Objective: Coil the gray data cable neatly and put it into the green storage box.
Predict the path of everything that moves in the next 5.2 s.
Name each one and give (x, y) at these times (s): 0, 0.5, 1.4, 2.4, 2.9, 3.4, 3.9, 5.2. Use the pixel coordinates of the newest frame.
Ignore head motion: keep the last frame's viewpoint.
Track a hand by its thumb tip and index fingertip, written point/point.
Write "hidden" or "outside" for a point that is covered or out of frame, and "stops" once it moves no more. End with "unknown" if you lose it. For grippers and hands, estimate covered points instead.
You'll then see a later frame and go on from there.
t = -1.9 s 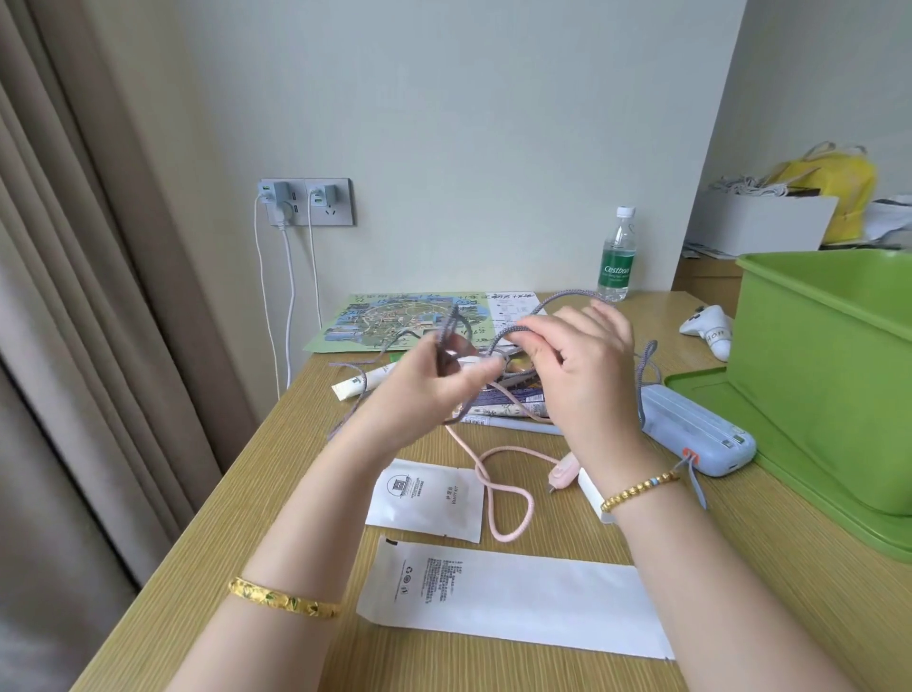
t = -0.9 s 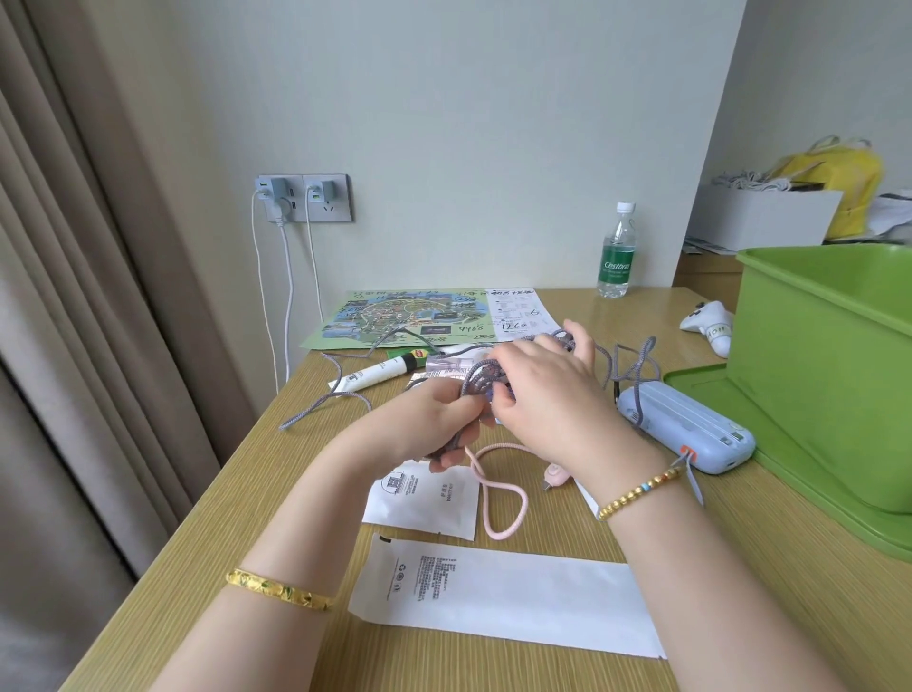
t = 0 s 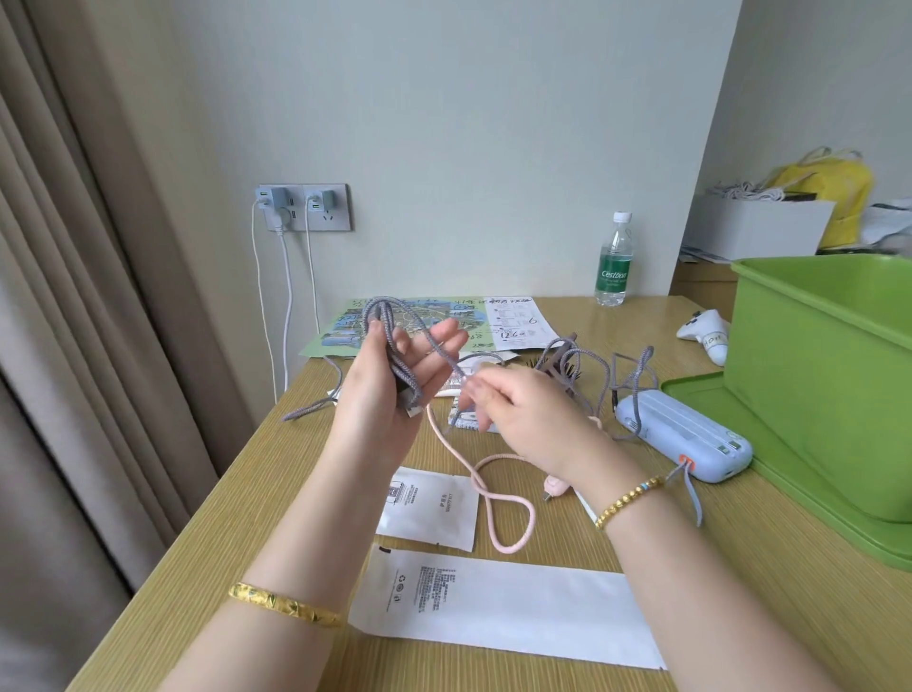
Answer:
gray braided data cable: (399, 357) (383, 344) (478, 370) (391, 342) (379, 341) (475, 373) (478, 372) (426, 335)
left hand: (378, 319)/(410, 342) (360, 308)/(386, 325) (491, 366)/(486, 414) (368, 306)/(398, 318) (352, 303)/(381, 318) (499, 386)/(489, 397) (490, 364)/(483, 387) (418, 307)/(450, 305)
right hand: (463, 378)/(466, 413) (519, 351)/(517, 358) (509, 328)/(522, 339) (466, 393)/(465, 393) (538, 344)/(537, 342) (511, 333)/(523, 347) (513, 331)/(527, 353) (525, 372)/(510, 376)

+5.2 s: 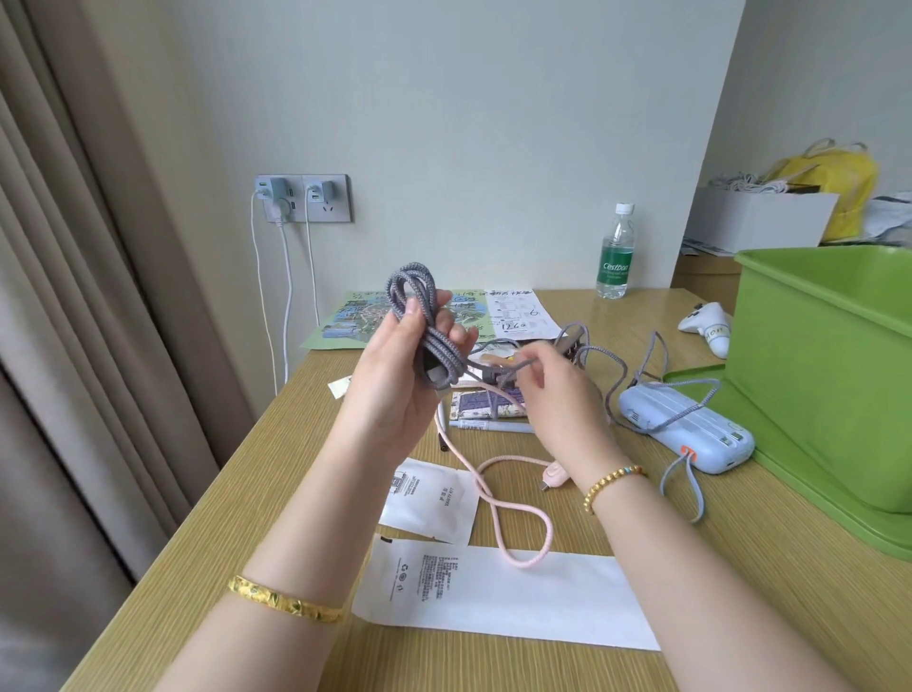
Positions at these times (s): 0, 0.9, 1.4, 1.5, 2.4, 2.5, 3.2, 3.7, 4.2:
gray braided data cable: (428, 325) (468, 354) (486, 364) (486, 364) (416, 346) (414, 346) (394, 326) (512, 381) (443, 343)
left hand: (420, 296)/(453, 295) (506, 358)/(492, 359) (506, 373)/(499, 394) (496, 362)/(497, 395) (392, 311)/(435, 335) (390, 314)/(426, 336) (374, 302)/(402, 322) (511, 383)/(508, 406) (428, 324)/(438, 359)
right hand: (527, 363)/(512, 367) (519, 337)/(492, 311) (498, 358)/(488, 336) (499, 352)/(490, 340) (450, 399)/(472, 438) (447, 407)/(469, 442) (577, 324)/(564, 319) (546, 320)/(533, 292) (518, 331)/(522, 357)

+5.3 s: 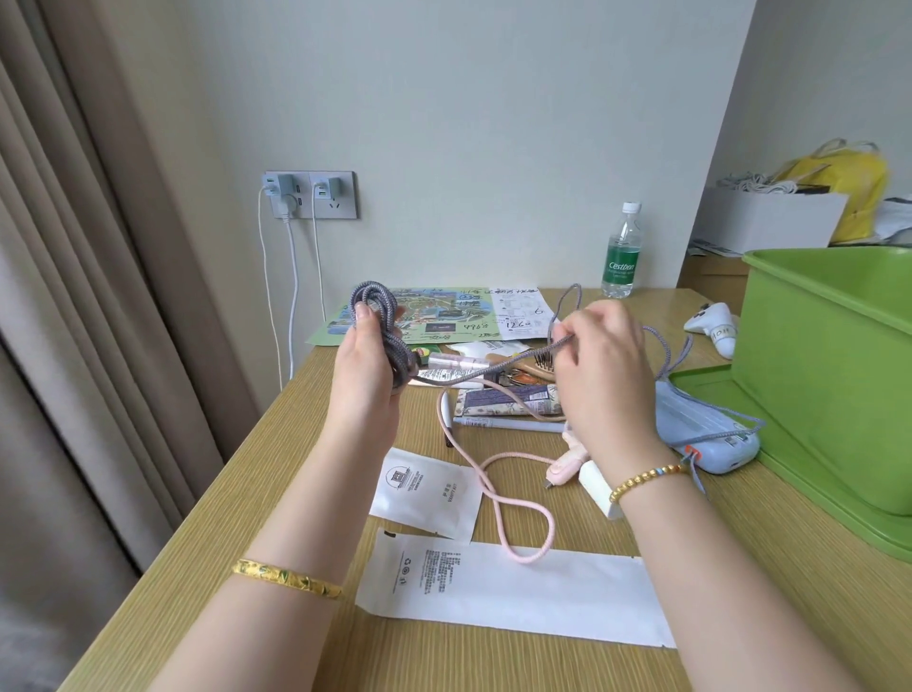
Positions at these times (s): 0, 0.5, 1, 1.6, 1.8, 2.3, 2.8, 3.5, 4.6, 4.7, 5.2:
gray braided data cable: (386, 332) (480, 358) (485, 356) (418, 346) (427, 350) (391, 335) (432, 338) (502, 381) (452, 351) (442, 347) (392, 332)
left hand: (364, 303)/(398, 303) (516, 362)/(497, 371) (486, 350)/(479, 376) (393, 310)/(435, 324) (402, 310)/(448, 308) (361, 304)/(391, 303) (423, 316)/(430, 337) (527, 389)/(524, 384) (447, 321)/(472, 356) (429, 316)/(464, 335) (367, 306)/(410, 314)
right hand: (566, 335)/(562, 340) (567, 312)/(550, 290) (550, 303)/(548, 328) (493, 356)/(496, 366) (492, 388)/(459, 376) (572, 374)/(544, 363) (538, 314)/(530, 321) (537, 314)/(527, 335) (509, 336)/(513, 367) (495, 353)/(520, 389) (536, 380)/(521, 384)

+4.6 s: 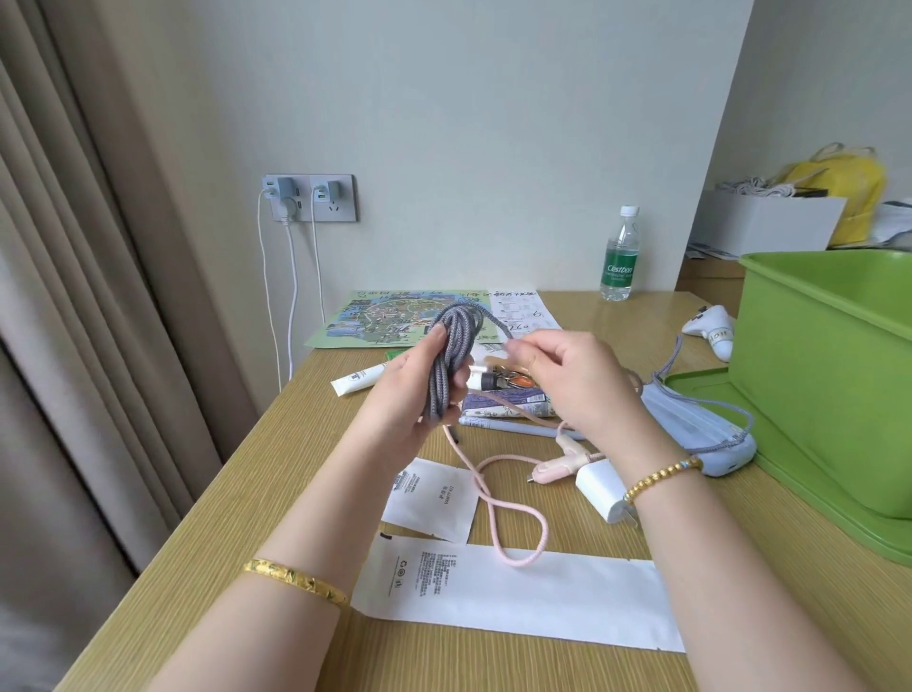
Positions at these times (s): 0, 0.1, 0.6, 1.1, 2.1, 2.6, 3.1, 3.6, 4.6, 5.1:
gray braided data cable: (449, 354) (438, 350) (389, 335) (405, 333) (507, 393) (459, 353) (437, 354) (397, 334) (501, 379) (489, 383)
left hand: (444, 324)/(468, 359) (425, 319)/(461, 338) (364, 309)/(407, 317) (387, 309)/(375, 308) (521, 387)/(508, 410) (450, 326)/(479, 361) (414, 323)/(453, 332) (388, 309)/(398, 336) (510, 396)/(522, 388) (484, 371)/(483, 387)
right hand: (505, 339)/(510, 370) (491, 356)/(516, 392) (533, 383)/(518, 387) (520, 326)/(534, 348) (510, 321)/(506, 336) (540, 330)/(516, 332) (479, 394)/(468, 409) (489, 368)/(513, 395) (517, 343)/(505, 352) (536, 332)/(526, 328)

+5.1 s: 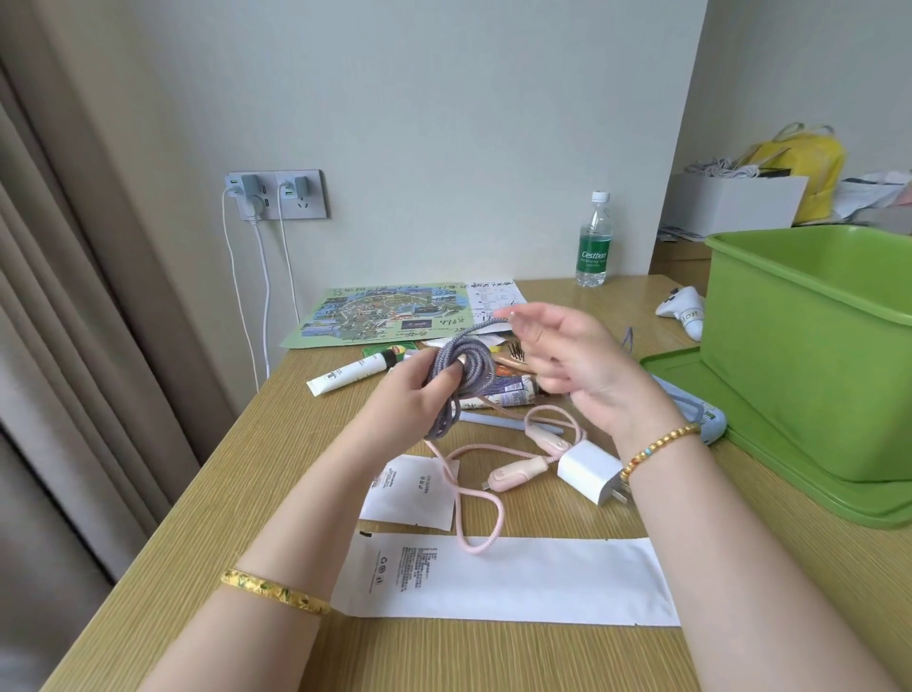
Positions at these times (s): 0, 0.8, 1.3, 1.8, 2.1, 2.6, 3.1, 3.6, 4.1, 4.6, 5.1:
gray braided data cable: (463, 374) (392, 340) (375, 332) (445, 357) (471, 373) (471, 371) (405, 337) (409, 338) (361, 330) (450, 362) (457, 359)
left hand: (458, 362)/(458, 378) (368, 310)/(412, 310) (356, 309)/(371, 313) (441, 330)/(435, 359) (496, 380)/(465, 368) (479, 350)/(490, 367) (381, 309)/(423, 317) (381, 306)/(431, 331) (326, 302)/(352, 315) (452, 343)/(426, 369) (448, 346)/(430, 370)
right hand: (506, 320)/(496, 317) (464, 383)/(458, 411) (499, 331)/(508, 357) (527, 296)/(515, 279) (505, 313)/(484, 294) (499, 326)/(489, 331) (481, 338)/(471, 352) (454, 384)/(459, 391) (503, 336)/(524, 346) (490, 343)/(484, 311) (505, 329)/(509, 339)

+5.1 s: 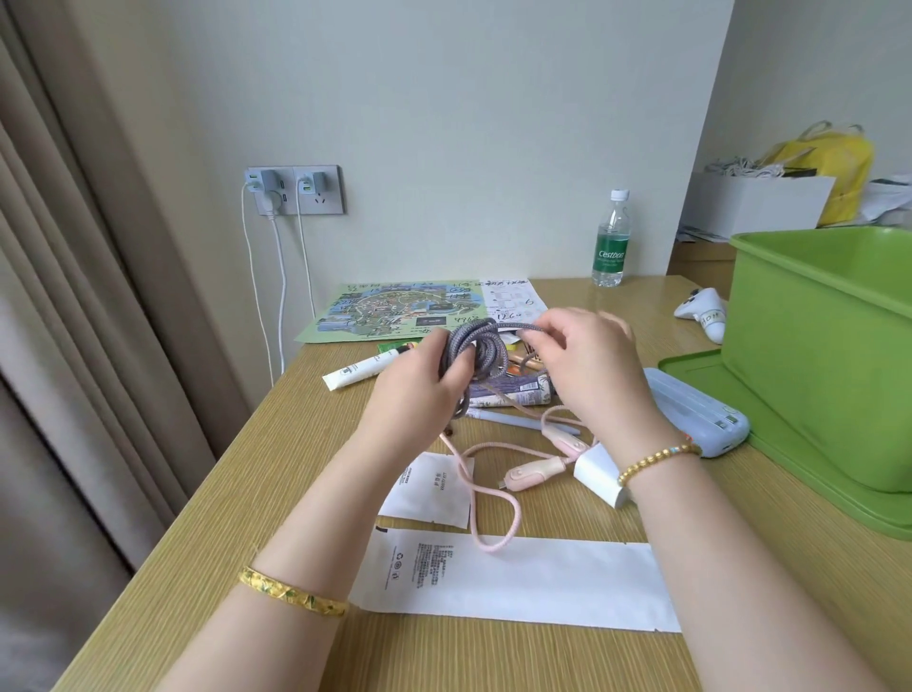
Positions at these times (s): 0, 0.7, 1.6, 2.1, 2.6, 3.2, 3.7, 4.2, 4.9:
gray braided data cable: (475, 357) (463, 365) (425, 330) (514, 385) (479, 331) (441, 330) (431, 335) (482, 337) (489, 347)
left hand: (467, 343)/(448, 367) (464, 318)/(485, 383) (430, 327)/(397, 311) (517, 367)/(503, 382) (461, 332)/(467, 297) (430, 324)/(424, 357) (427, 325)/(433, 334) (487, 348)/(483, 326) (496, 372)/(502, 320)
right hand: (524, 327)/(527, 337) (536, 314)/(519, 311) (482, 350)/(473, 368) (533, 310)/(509, 296) (526, 325)/(516, 335) (467, 341)/(467, 349) (467, 334)/(457, 368) (486, 355)/(488, 382) (496, 349)/(500, 374)

